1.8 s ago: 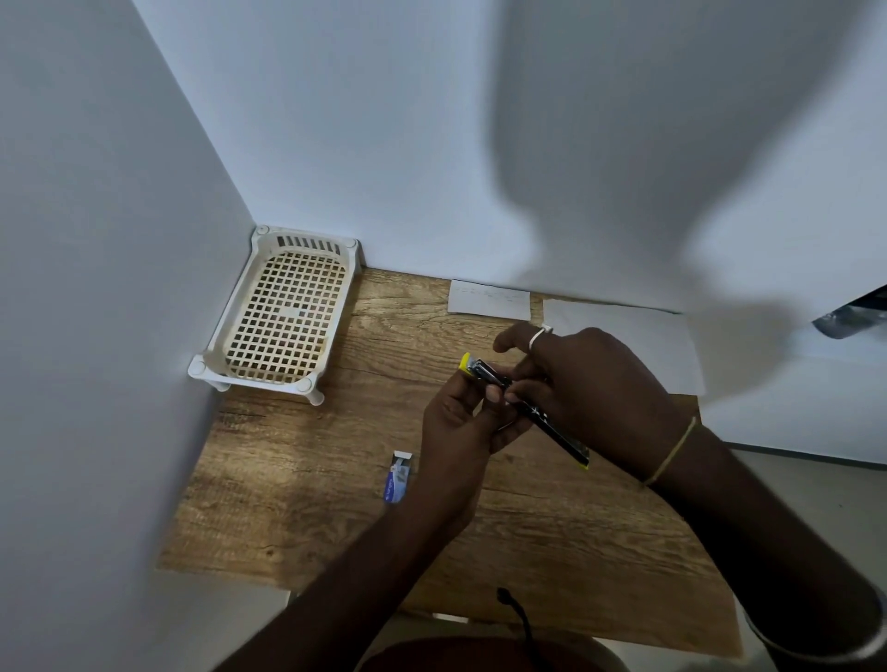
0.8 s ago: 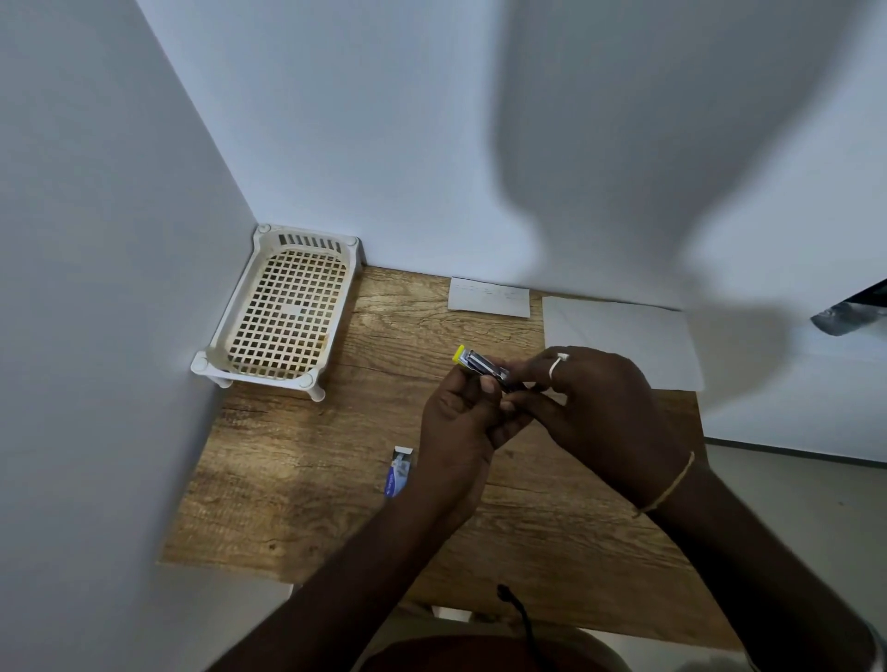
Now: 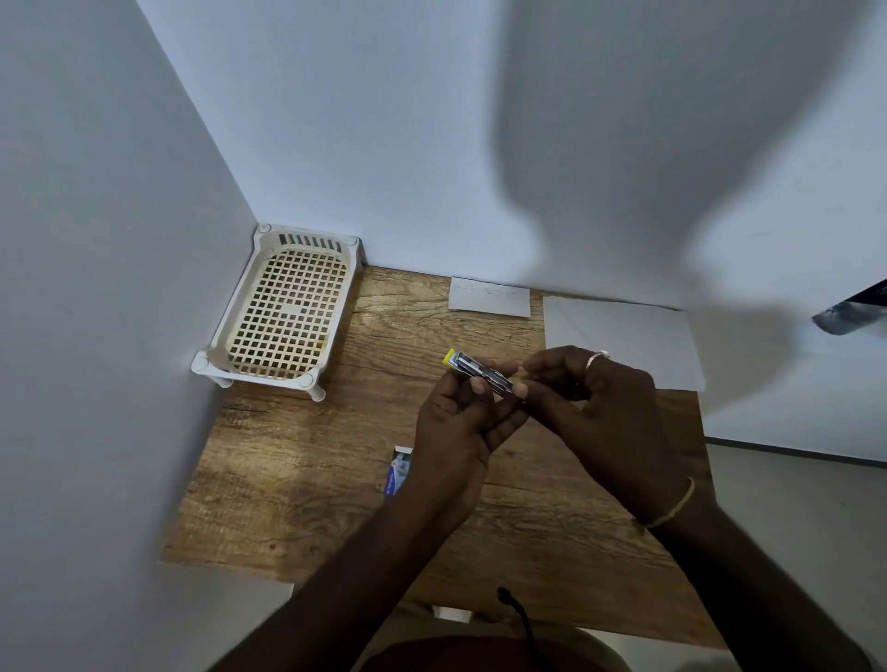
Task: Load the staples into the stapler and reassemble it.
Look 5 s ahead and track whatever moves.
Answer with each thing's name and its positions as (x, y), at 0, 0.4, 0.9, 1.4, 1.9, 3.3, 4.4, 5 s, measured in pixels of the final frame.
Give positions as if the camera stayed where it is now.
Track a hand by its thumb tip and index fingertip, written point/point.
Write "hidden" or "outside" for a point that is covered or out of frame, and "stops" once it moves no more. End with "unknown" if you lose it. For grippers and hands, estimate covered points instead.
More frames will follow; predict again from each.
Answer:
yellow and silver stapler: (495, 380) (495, 377) (512, 390) (511, 381) (530, 386) (523, 427) (523, 428) (520, 421)
left hand: (485, 375)/(502, 367) (502, 387)/(508, 372) (474, 371)/(482, 361) (502, 388)/(515, 370) (534, 412)/(546, 376) (506, 445)/(508, 406) (515, 413)/(495, 360) (510, 470)/(505, 395)
right hand: (519, 386)/(521, 370) (507, 386)/(501, 366) (539, 433)/(542, 391) (526, 391)/(525, 377) (532, 406)/(525, 394) (531, 446)/(534, 422) (529, 379)/(534, 356) (512, 405)/(517, 393)

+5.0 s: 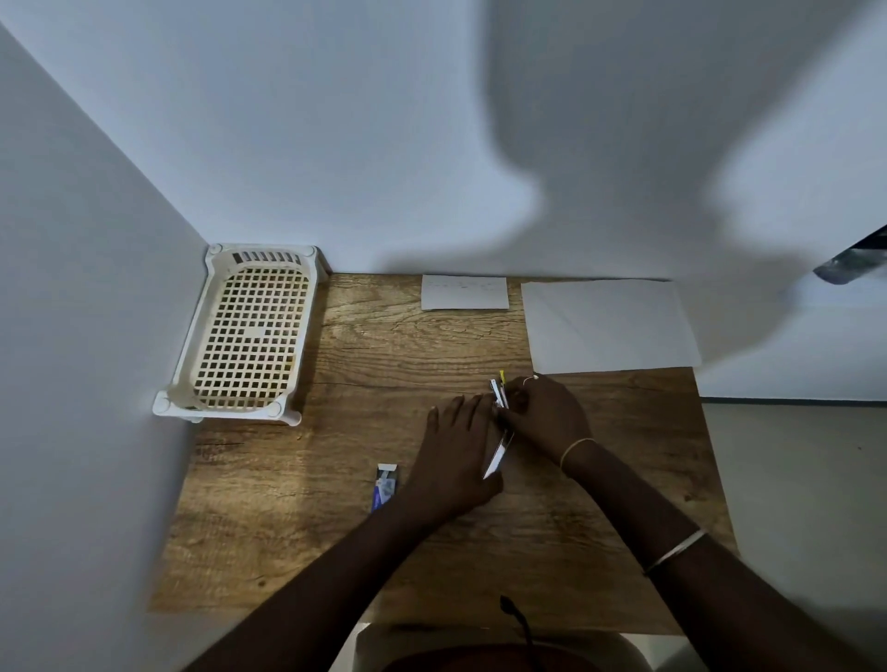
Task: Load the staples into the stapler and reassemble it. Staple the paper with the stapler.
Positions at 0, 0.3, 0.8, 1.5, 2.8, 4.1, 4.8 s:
small folded paper with writing: (464, 292) (464, 292) (464, 292) (464, 292) (461, 360) (465, 325) (484, 321)
left hand: (500, 477)/(487, 397) (487, 460)/(480, 383) (492, 455)/(489, 390) (463, 377)/(446, 322) (429, 386)/(419, 353) (425, 346)/(424, 329) (426, 337)/(442, 321)
right hand: (495, 408)/(501, 394) (502, 423)/(500, 409) (504, 432)/(498, 415) (491, 366)/(496, 316) (495, 370)/(507, 354) (533, 364)/(540, 351) (503, 446)/(502, 422)

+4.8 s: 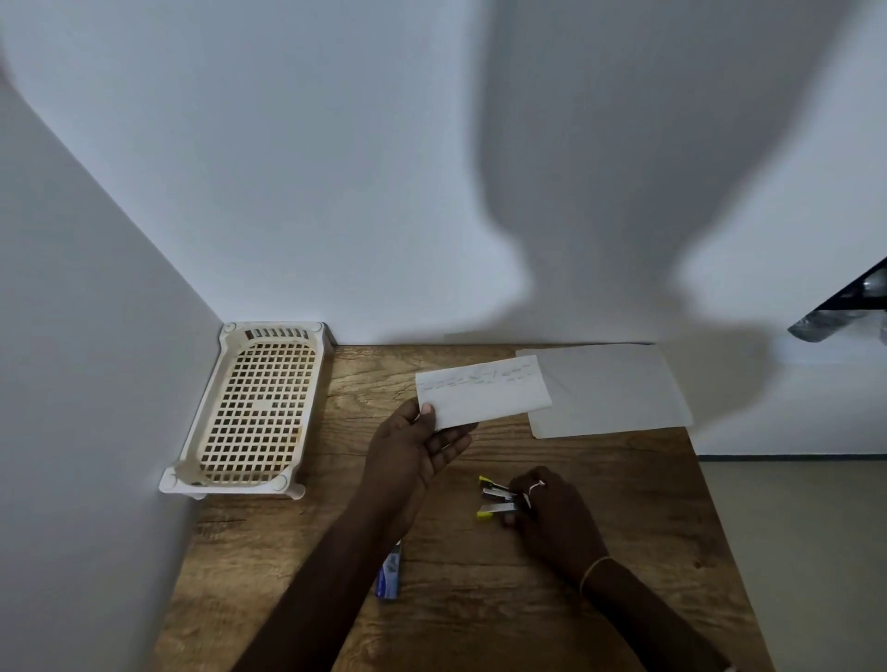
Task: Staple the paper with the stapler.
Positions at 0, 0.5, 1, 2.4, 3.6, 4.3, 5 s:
yellow and silver stapler: (500, 499) (500, 471) (477, 456) (473, 450) (482, 457) (472, 462) (506, 496)
small folded paper with writing: (482, 391) (487, 382) (494, 370) (506, 389) (516, 395) (513, 392) (507, 407)
left hand: (429, 408)/(444, 392) (435, 402)/(446, 391) (448, 405)/(447, 389) (461, 419)/(460, 417) (484, 428)/(454, 393) (458, 416)/(465, 414) (453, 429)/(460, 427)
right hand: (507, 515)/(505, 489) (499, 498)/(491, 476) (477, 488)/(467, 462) (473, 465)/(455, 459) (480, 465)/(466, 466) (465, 476)/(461, 457) (519, 517)/(513, 492)

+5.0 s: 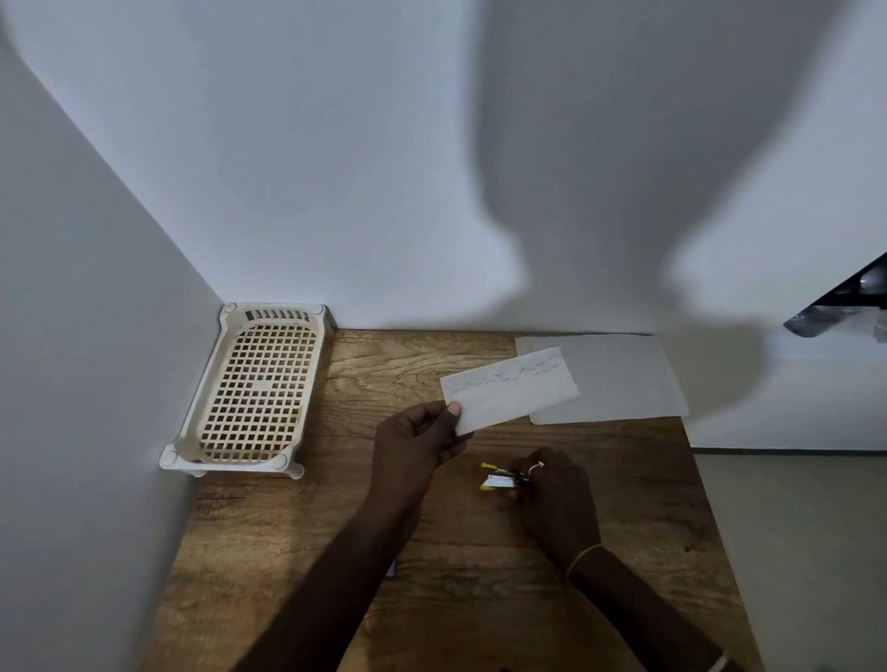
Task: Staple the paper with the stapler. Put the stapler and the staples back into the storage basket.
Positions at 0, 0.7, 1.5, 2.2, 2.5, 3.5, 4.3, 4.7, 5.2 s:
small blue staple box: (392, 569) (392, 569) (392, 569) (392, 569) (392, 569) (392, 569) (392, 569) (389, 560) (384, 548)
small folded paper with writing: (509, 389) (509, 406) (479, 396) (466, 407) (466, 409) (458, 345) stops
left hand: (455, 410)/(461, 408) (448, 412)/(455, 406) (431, 397)/(434, 394) (427, 403)/(420, 403) (427, 412)/(414, 405) (457, 389)/(436, 357) (464, 444)/(453, 408) (397, 549)/(400, 526) (399, 576)/(373, 516)
right hand: (515, 499)/(511, 474) (516, 502)/(510, 472) (525, 399)/(525, 393) (502, 405)/(511, 414) (505, 408)/(512, 414) (469, 380)/(474, 363) (476, 413)/(478, 388) (440, 527)/(431, 507) (400, 513)/(398, 506)

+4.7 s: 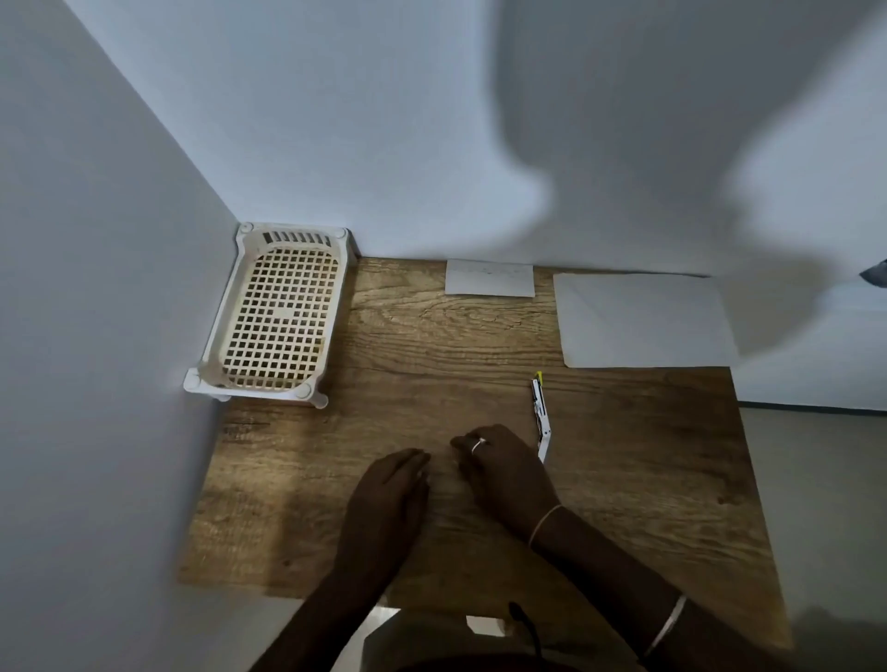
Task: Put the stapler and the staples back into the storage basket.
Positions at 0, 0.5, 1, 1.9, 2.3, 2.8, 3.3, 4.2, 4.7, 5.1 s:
yellow and silver stapler: (545, 427) (545, 427) (545, 427) (545, 427) (545, 427) (539, 439) (522, 432) (373, 306) (275, 252) (279, 245)
small blue staple box: (412, 483) (409, 480) (410, 481) (429, 483) (523, 451) (542, 403) (538, 423) (392, 314) (292, 258) (288, 257)
left hand: (423, 482)/(426, 460) (424, 507)/(398, 449) (425, 504)/(408, 456) (433, 495)/(421, 437) (507, 503)/(492, 418) (537, 490)/(531, 433) (511, 450)/(513, 418) (372, 329)/(368, 288) (278, 274)/(269, 254) (275, 267)/(275, 245)
right hand: (466, 463)/(457, 443) (426, 447)/(423, 440) (416, 455)/(415, 457) (447, 489)/(427, 453) (527, 463)/(529, 441) (532, 415)/(540, 398) (535, 436)/(538, 405) (402, 325)/(394, 305) (304, 264)/(302, 261) (302, 255)/(303, 256)

